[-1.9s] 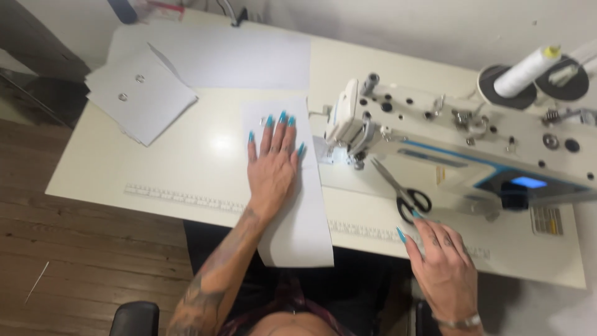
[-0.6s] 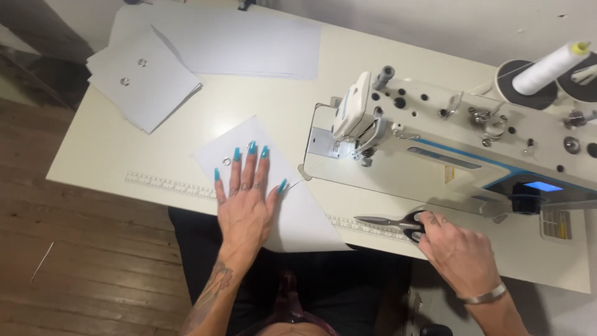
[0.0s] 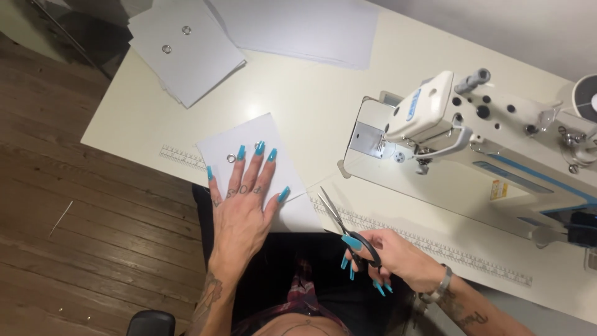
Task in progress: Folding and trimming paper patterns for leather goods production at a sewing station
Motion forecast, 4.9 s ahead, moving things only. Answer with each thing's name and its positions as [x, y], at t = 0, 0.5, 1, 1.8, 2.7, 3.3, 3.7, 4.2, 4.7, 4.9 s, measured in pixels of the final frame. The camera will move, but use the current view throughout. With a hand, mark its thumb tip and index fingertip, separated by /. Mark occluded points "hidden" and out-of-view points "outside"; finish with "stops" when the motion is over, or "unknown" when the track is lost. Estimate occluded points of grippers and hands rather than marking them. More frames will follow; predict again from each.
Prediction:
black-handled scissors: [345, 233] [321, 228] [325, 233] [338, 240] [351, 262] [353, 267] [358, 265] [365, 267] [461, 266] [453, 272]
long white sewn panel with two eyelets: [264, 187] [257, 186] [257, 187] [267, 207] [283, 287] [287, 300] [289, 299] [295, 303] [255, 207] [226, 136]
left hand: [280, 196]/[271, 160] [277, 193]/[268, 158] [275, 193]/[267, 160] [274, 169]/[259, 129] [304, 267]/[302, 248] [315, 281]/[307, 253] [319, 282]/[310, 251] [322, 290]/[315, 259] [338, 158]/[323, 179] [370, 159]/[354, 163]
right hand: [350, 247]/[350, 263] [318, 246]/[331, 262] [321, 250]/[337, 271] [327, 273]/[363, 265] [349, 295]/[371, 249] [347, 281]/[386, 254] [357, 279]/[396, 252] [381, 278]/[406, 260] [470, 286]/[482, 275] [467, 290]/[480, 283]

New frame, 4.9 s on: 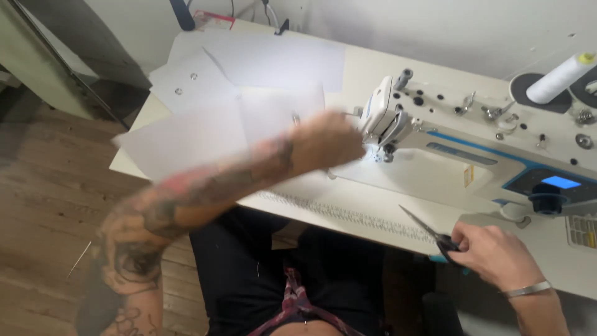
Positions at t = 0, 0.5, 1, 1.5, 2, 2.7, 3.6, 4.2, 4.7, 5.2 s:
black-handled scissors: [437, 237] [427, 227] [429, 227] [429, 227] [471, 219] [461, 208] stops
long white sewn panel with two eyelets: [229, 131] [268, 171] [264, 185] [276, 192] [273, 191] [359, 243] [359, 314] [359, 299] [358, 291] [379, 260]
left hand: [344, 139]/[331, 144] [271, 198]/[283, 170] [261, 208]/[275, 185] [299, 225]/[307, 191] [271, 223]/[295, 208] [349, 331]/[341, 299] [371, 211]/[388, 181] [366, 172]/[360, 137] [328, 197]/[324, 158] [309, 132]/[296, 103]
right hand: [452, 251]/[463, 245] [446, 247]/[451, 233] [338, 241]/[343, 209] [349, 228]/[361, 198] [405, 228]/[410, 192] [396, 246]/[404, 228] [405, 308]/[394, 304] [410, 327]/[402, 323] [414, 328]/[404, 319] [413, 234]/[415, 219]

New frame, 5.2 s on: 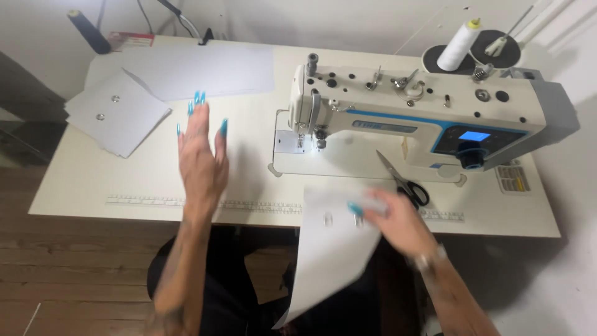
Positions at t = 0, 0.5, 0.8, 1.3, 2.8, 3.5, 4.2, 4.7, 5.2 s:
long white sewn panel with two eyelets: [331, 247] [329, 210] [306, 244] [253, 197] [261, 166] [268, 143] [271, 128] [274, 126] [272, 135]
left hand: [235, 131]/[216, 104] [297, 222]/[290, 191] [263, 269]/[240, 228] [239, 146]/[253, 145] [252, 115]/[245, 92] [259, 91]/[252, 78] [250, 82]/[244, 70] [268, 134]/[267, 104] [283, 167]/[280, 134]
right hand: [357, 214]/[359, 200] [346, 174]/[351, 162] [331, 225]/[332, 219] [325, 251]/[333, 235] [280, 223]/[287, 192] [277, 218]/[286, 189] [295, 193]/[302, 173] [276, 205]/[294, 177] [275, 216]/[288, 187]

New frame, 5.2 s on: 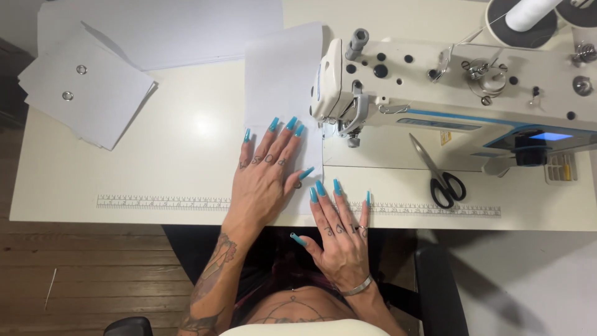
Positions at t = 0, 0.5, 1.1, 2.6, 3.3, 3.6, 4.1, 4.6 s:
left hand: [303, 172]/[298, 132] [305, 167]/[298, 126] [304, 167]/[297, 126] [302, 166]/[296, 129] [307, 170]/[307, 140] [304, 176]/[304, 146] [306, 180]/[303, 148] [311, 174]/[307, 138]
right hand: [299, 239]/[311, 200] [299, 233]/[310, 197] [300, 234]/[309, 197] [301, 238]/[310, 200] [346, 186]/[348, 165] [359, 183]/[360, 172] [375, 210]/[376, 196] [467, 188]/[490, 175]

